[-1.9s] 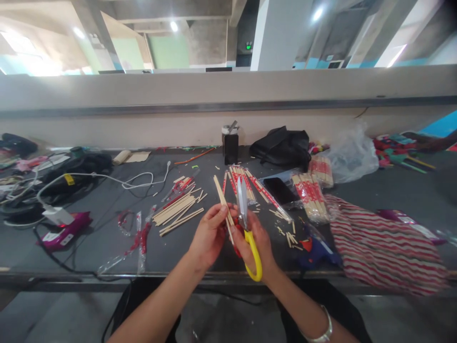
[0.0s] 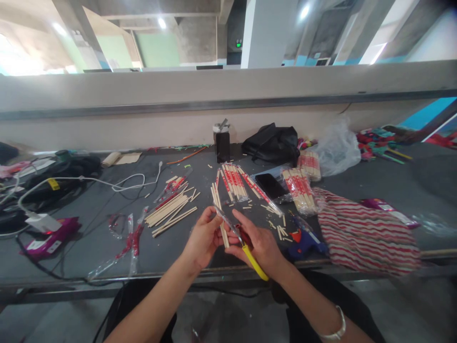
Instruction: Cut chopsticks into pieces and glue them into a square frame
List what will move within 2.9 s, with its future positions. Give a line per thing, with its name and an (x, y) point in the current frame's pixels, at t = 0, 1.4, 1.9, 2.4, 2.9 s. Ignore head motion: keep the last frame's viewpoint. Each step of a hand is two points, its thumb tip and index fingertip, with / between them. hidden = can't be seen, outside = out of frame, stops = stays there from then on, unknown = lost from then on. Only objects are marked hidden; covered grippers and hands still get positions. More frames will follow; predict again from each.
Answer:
scissors with red and yellow handles: (243, 244) (330, 314) outside outside outside
pair of bare wooden chopsticks: (220, 215) (251, 310) (278, 342) outside outside
left hand: (227, 214)/(222, 214) (269, 318)/(259, 321) outside outside outside
right hand: (229, 248)/(232, 211) (311, 317)/(285, 286) outside/(304, 313) outside outside

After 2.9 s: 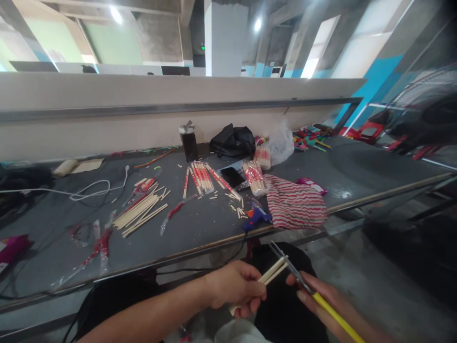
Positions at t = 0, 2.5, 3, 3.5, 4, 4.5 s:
scissors with red and yellow handles: (311, 291) hidden (220, 206) (232, 198) (216, 206) (210, 203)
pair of bare wooden chopsticks: (258, 284) (180, 210) hidden hidden hidden hidden
left hand: (275, 295)/(264, 298) (176, 217)/(177, 223) (158, 206)/(149, 205) (150, 201)/(143, 195) (165, 197)/(164, 197) (152, 204)/(154, 207)

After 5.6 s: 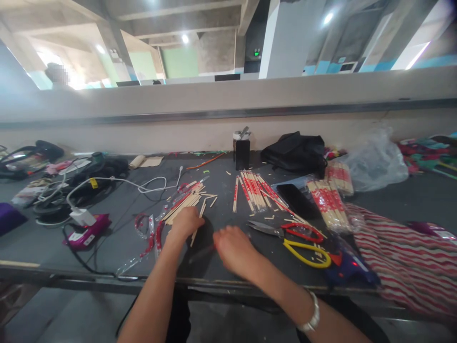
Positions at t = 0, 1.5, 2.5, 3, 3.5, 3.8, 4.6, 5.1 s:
pair of bare wooden chopsticks: (197, 222) (237, 241) stops
left hand: (198, 220)/(197, 220) (210, 230)/(217, 226) (205, 237)/(208, 240) (207, 235)/(209, 242) (206, 238)/(208, 241) stops
right hand: (221, 252)/(219, 253) (263, 258)/(258, 250) (267, 244)/(265, 247) (266, 241)/(265, 247) stops

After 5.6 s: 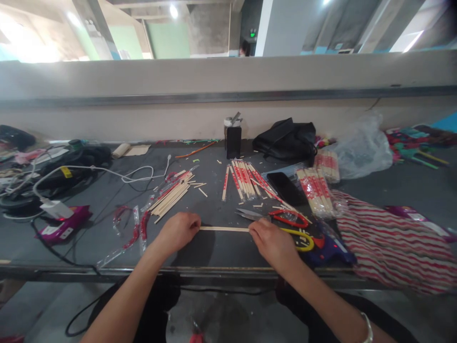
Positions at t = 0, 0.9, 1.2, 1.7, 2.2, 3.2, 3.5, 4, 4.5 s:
left hand: (193, 228)/(197, 234) (196, 229)/(198, 232) (195, 223)/(196, 224) (204, 227)/(208, 233) (204, 227)/(206, 232) (193, 227)/(198, 228) (193, 228)/(195, 231) (197, 228)/(197, 230) (206, 206)/(202, 211)
right hand: (253, 228)/(252, 234) (255, 229)/(253, 235) (258, 225)/(252, 223) (251, 228)/(247, 232) (252, 228)/(250, 234) (252, 230)/(250, 235) (255, 230)/(249, 228) (252, 231)/(250, 236) (253, 225)/(251, 228)

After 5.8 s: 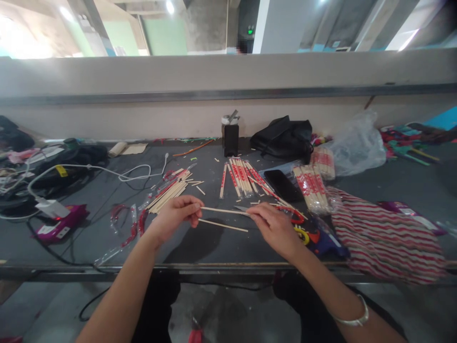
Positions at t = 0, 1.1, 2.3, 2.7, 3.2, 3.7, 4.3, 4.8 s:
pair of full-length wooden chopsticks: (265, 187) (265, 178) (211, 208) (232, 196) (259, 219) (308, 189) (254, 216) (243, 229)
red and clear chopstick sleeve: (264, 185) (265, 178) (211, 208) (233, 208) (253, 224) (261, 314) hidden hidden
left hand: (203, 207)/(202, 208) (203, 202)/(204, 204) (209, 189)/(212, 195) (237, 208)/(239, 219) (254, 230)/(250, 245) (245, 306)/(245, 317) (231, 212)/(234, 214) (247, 233)/(248, 237)
right hand: (252, 215)/(246, 217) (287, 195)/(284, 197) (228, 240)/(231, 246) (231, 240)/(231, 241) (278, 198)/(268, 199) (337, 175)/(338, 184) (285, 190)/(279, 195) (265, 195)/(260, 203)

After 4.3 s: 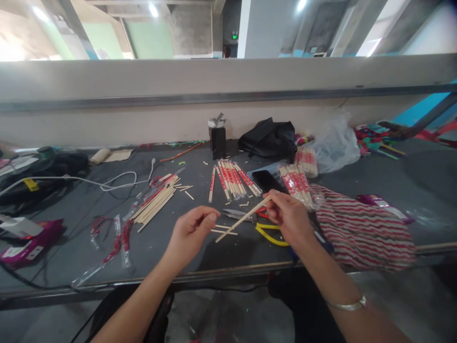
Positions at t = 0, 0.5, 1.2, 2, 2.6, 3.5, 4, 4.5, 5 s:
scissors with red and yellow handles: (260, 222) (260, 222) (260, 222) (260, 222) (260, 222) (264, 217) stops
pair of bare wooden chopsticks: (215, 229) (215, 229) (215, 229) (212, 229) (215, 223) (200, 217) (186, 199) stops
pair of full-length wooden chopsticks: (243, 219) (232, 233) (221, 238) (231, 204) (223, 212) (229, 212) (227, 211) (213, 225) (216, 234)
left hand: (217, 218)/(221, 219) (235, 237)/(237, 241) (228, 236)/(226, 243) (193, 227)/(200, 220) (194, 227)/(199, 231) (178, 220)/(183, 223) (167, 206)/(171, 207) (206, 223)/(208, 221) (208, 232)/(214, 230)
right hand: (270, 191)/(265, 197) (251, 197)/(247, 206) (243, 204)/(240, 208) (258, 213)/(254, 214) (247, 220)/(243, 222) (248, 226)/(249, 230) (240, 230)/(244, 238) (218, 245)/(228, 254) (224, 239)/(229, 245)

